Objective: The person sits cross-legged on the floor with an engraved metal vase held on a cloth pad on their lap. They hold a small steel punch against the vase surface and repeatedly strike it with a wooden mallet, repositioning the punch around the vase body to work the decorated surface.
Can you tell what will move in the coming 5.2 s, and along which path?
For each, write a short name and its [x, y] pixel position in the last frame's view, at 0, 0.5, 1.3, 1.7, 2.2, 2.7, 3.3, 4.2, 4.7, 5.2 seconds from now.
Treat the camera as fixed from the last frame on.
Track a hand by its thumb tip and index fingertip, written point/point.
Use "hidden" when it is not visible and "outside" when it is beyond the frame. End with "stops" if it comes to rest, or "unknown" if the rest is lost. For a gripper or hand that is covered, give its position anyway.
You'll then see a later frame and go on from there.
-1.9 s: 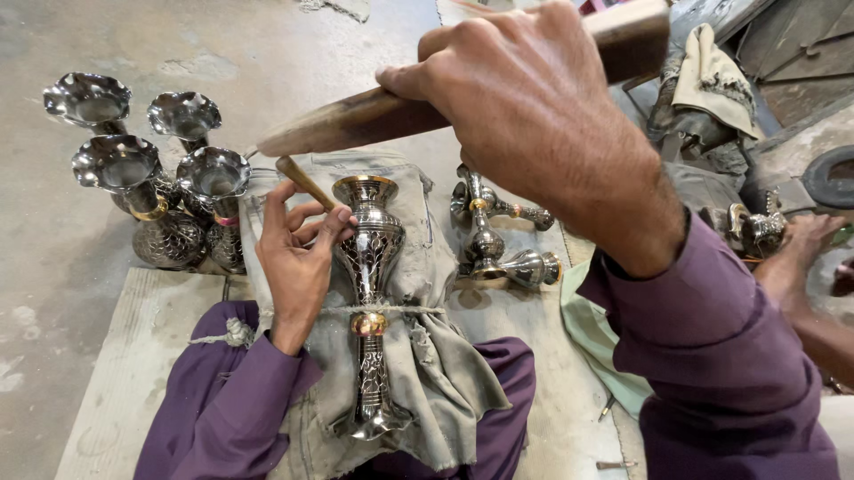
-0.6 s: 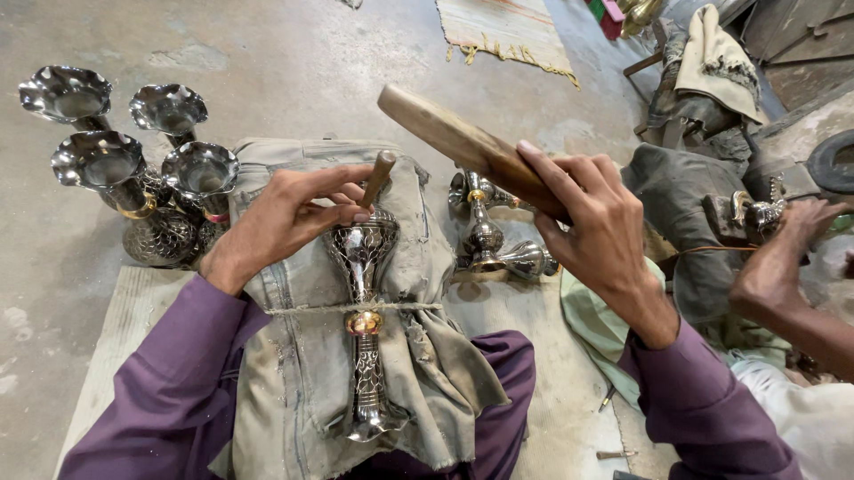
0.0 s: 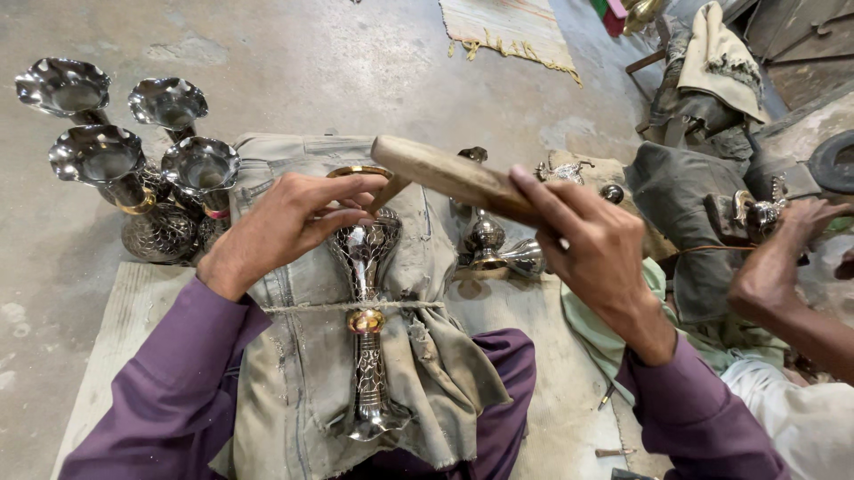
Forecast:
wooden mallet stick: [496, 195] [493, 151] [496, 101] [500, 97] [469, 91] [451, 77] [439, 104] [362, 399] [354, 397] [354, 402]
small steel punch: [386, 195] [354, 174] [341, 171] [327, 174] [305, 197] [300, 197] [250, 215] hidden hidden [191, 398]
left hand: [366, 219]/[388, 176] [358, 206]/[357, 158] [351, 198]/[343, 154] [347, 204]/[326, 170] [337, 214]/[304, 185] [335, 216]/[303, 191] [291, 222]/[249, 206] outside/[406, 449] outside [229, 391]/[215, 390]
right hand: [537, 225]/[520, 175] [541, 174]/[509, 132] [544, 113]/[499, 70] [517, 85]/[437, 77] [464, 61]/[389, 72] [424, 59]/[367, 54] [484, 108]/[439, 65] [382, 435]/[390, 393] [386, 416]/[379, 385] [395, 416]/[377, 384]

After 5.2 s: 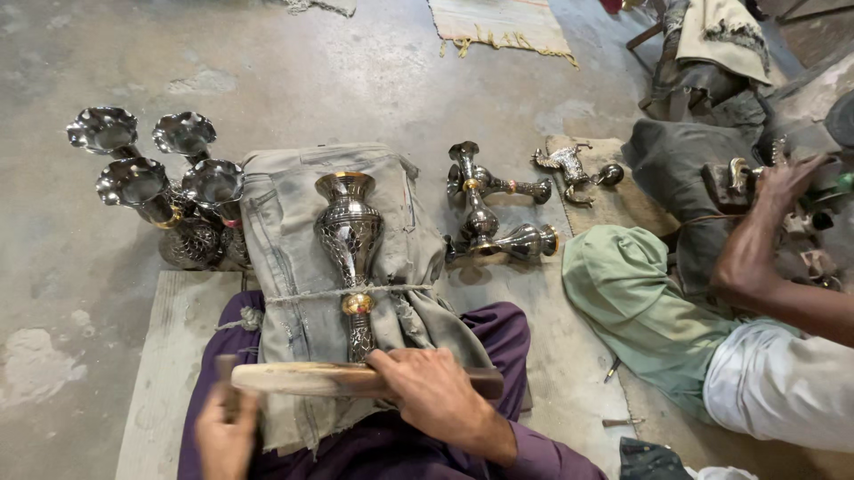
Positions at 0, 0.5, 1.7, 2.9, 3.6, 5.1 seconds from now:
wooden mallet stick: [363, 380] [508, 329] [451, 247] [450, 210] [439, 188] [441, 220]
small steel punch: [228, 384] [188, 332] [365, 222] [360, 227] [357, 224] [369, 231]
left hand: [259, 377]/[248, 378] [185, 328]/[195, 320] [356, 240]/[366, 201] [352, 242]/[358, 207] [352, 240]/[356, 203] [360, 251]/[366, 212]
right hand: [401, 391]/[383, 363] [440, 348]/[464, 334] [460, 295]/[480, 248] [487, 251]/[484, 199] [477, 242]/[477, 180] [476, 264]/[455, 201]

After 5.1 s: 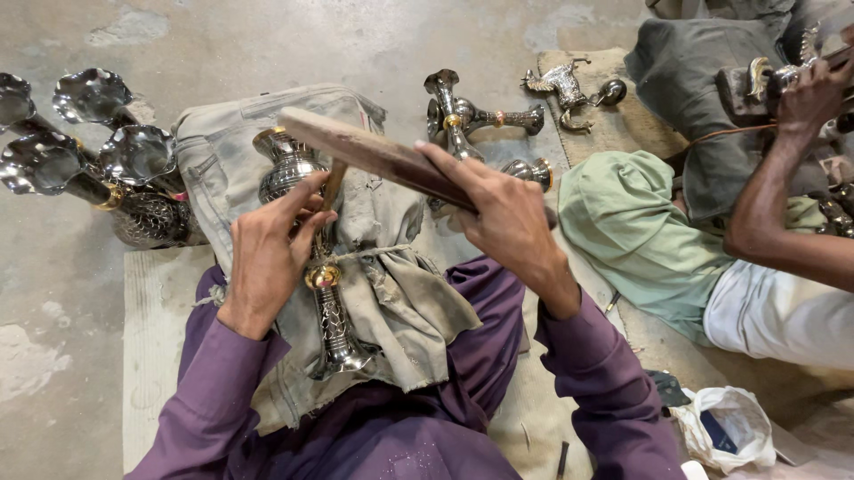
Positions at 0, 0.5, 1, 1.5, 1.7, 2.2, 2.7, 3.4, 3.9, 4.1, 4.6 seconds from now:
wooden mallet stick: [414, 168] [422, 172] [419, 185] [435, 210] [487, 214] [471, 211] [463, 196] [427, 178] [415, 188] [432, 183] [433, 218]
small steel punch: [332, 189] [338, 189] [348, 202] [357, 211] [281, 163] [336, 187] [353, 193] [333, 186] [341, 190] [355, 192] [373, 213]
left hand: [326, 213]/[324, 168] [328, 216]/[331, 171] [335, 225]/[342, 181] [339, 230]/[355, 192] [297, 191]/[287, 154] [333, 209]/[340, 165] [339, 214]/[356, 170] [328, 206]/[330, 161] [333, 208]/[339, 166] [340, 214]/[355, 175] [348, 212]/[382, 198]
right hand: [458, 213]/[427, 145] [456, 221]/[435, 152] [465, 222]/[442, 165] [482, 260]/[467, 202] [463, 273]/[487, 218] [424, 292]/[438, 284] [450, 247]/[473, 224] [455, 243]/[470, 204] [479, 242]/[466, 195] [469, 251]/[469, 200] [458, 266]/[465, 236]

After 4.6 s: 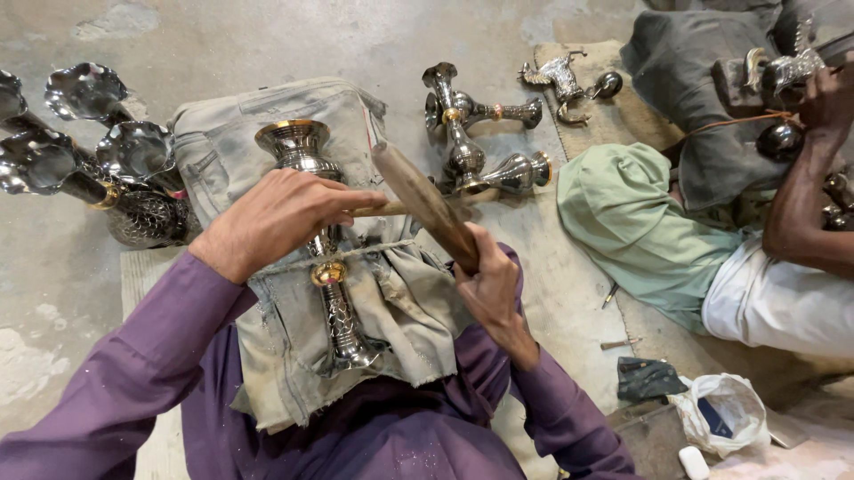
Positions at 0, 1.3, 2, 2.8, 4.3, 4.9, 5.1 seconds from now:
wooden mallet stick: [434, 213] [399, 151] [416, 178] [445, 188] [409, 138] [413, 122] [418, 181]
small steel punch: [376, 209] [331, 184] [336, 183] [370, 199] [311, 189] [339, 195] [360, 199]
left hand: [350, 208]/[385, 194] [324, 204]/[322, 162] [331, 206]/[328, 165] [349, 220]/[372, 181] [319, 210]/[300, 172] [338, 215]/[338, 170] [346, 223]/[364, 181]
right hand: [460, 261]/[466, 231] [464, 192]/[447, 140] [461, 221]/[450, 173] [477, 236]/[479, 201] [459, 144]/[427, 103] [474, 176]/[452, 105] [467, 221]/[439, 165]

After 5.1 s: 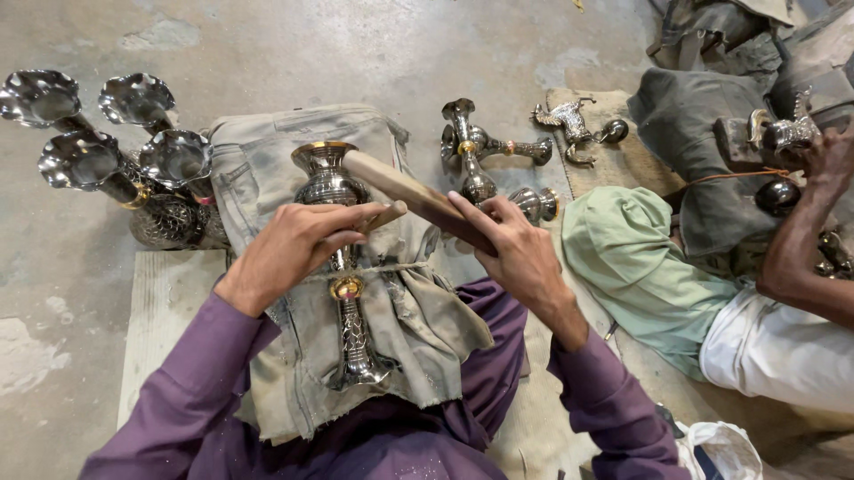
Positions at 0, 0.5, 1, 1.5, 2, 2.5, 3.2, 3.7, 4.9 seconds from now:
wooden mallet stick: [434, 207] [488, 221] [454, 214] [440, 174] [375, 143] [412, 152] [458, 161] [477, 171] [504, 213]
small steel punch: [379, 219] [382, 232] [380, 225] [338, 213] [304, 211] [348, 209] [363, 208] [371, 213] [383, 231]
left hand: [364, 241]/[385, 202] [361, 246]/[392, 217] [363, 243]/[376, 204] [336, 234]/[330, 194] [327, 233]/[298, 199] [347, 231]/[342, 191] [352, 231]/[359, 191] [357, 236]/[365, 194] [363, 251]/[384, 213]
right hand: [477, 249]/[456, 193] [497, 257]/[511, 213] [499, 233]/[482, 196] [479, 199]/[461, 151] [437, 157]/[373, 109] [471, 199]/[445, 134] [478, 216]/[484, 170] [474, 225]/[479, 195] [481, 256]/[487, 230]

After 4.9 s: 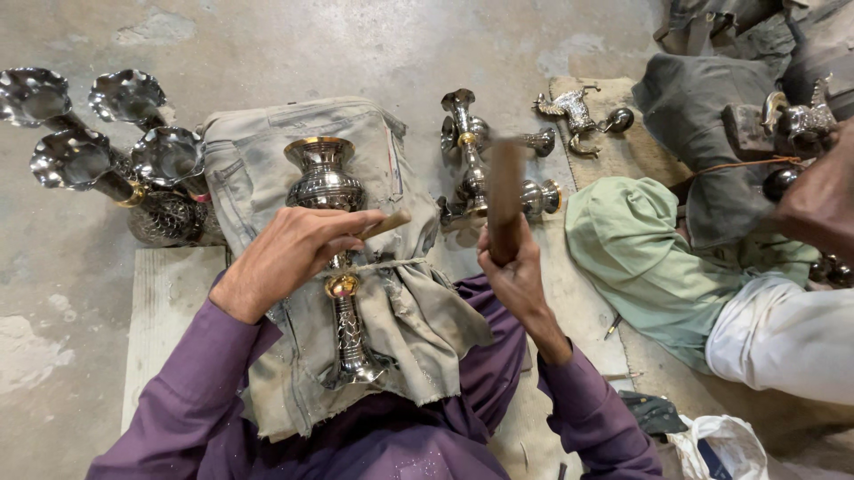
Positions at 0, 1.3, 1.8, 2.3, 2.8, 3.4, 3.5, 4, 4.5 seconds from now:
wooden mallet stick: [504, 207] [450, 170] [464, 187] [426, 119] [424, 163] [401, 198] [400, 220] [347, 352] [457, 286]
small steel punch: [380, 227] [351, 210] [357, 214] [333, 210] [320, 213] [302, 252] [270, 259] [278, 284] [272, 243]
left hand: [361, 247]/[381, 209] [347, 239]/[345, 192] [347, 237]/[349, 194] [341, 237]/[324, 193] [335, 236]/[309, 203] [325, 252]/[300, 226] [303, 267]/[268, 247] [317, 291]/[272, 276] [298, 260]/[259, 232]
right hand: [481, 250]/[487, 224] [487, 217]/[468, 154] [507, 203]/[472, 152] [479, 177]/[465, 105] [451, 169]/[402, 135] [442, 201]/[429, 158] [449, 275]/[437, 228] [382, 366]/[375, 334] [426, 329]/[435, 310]

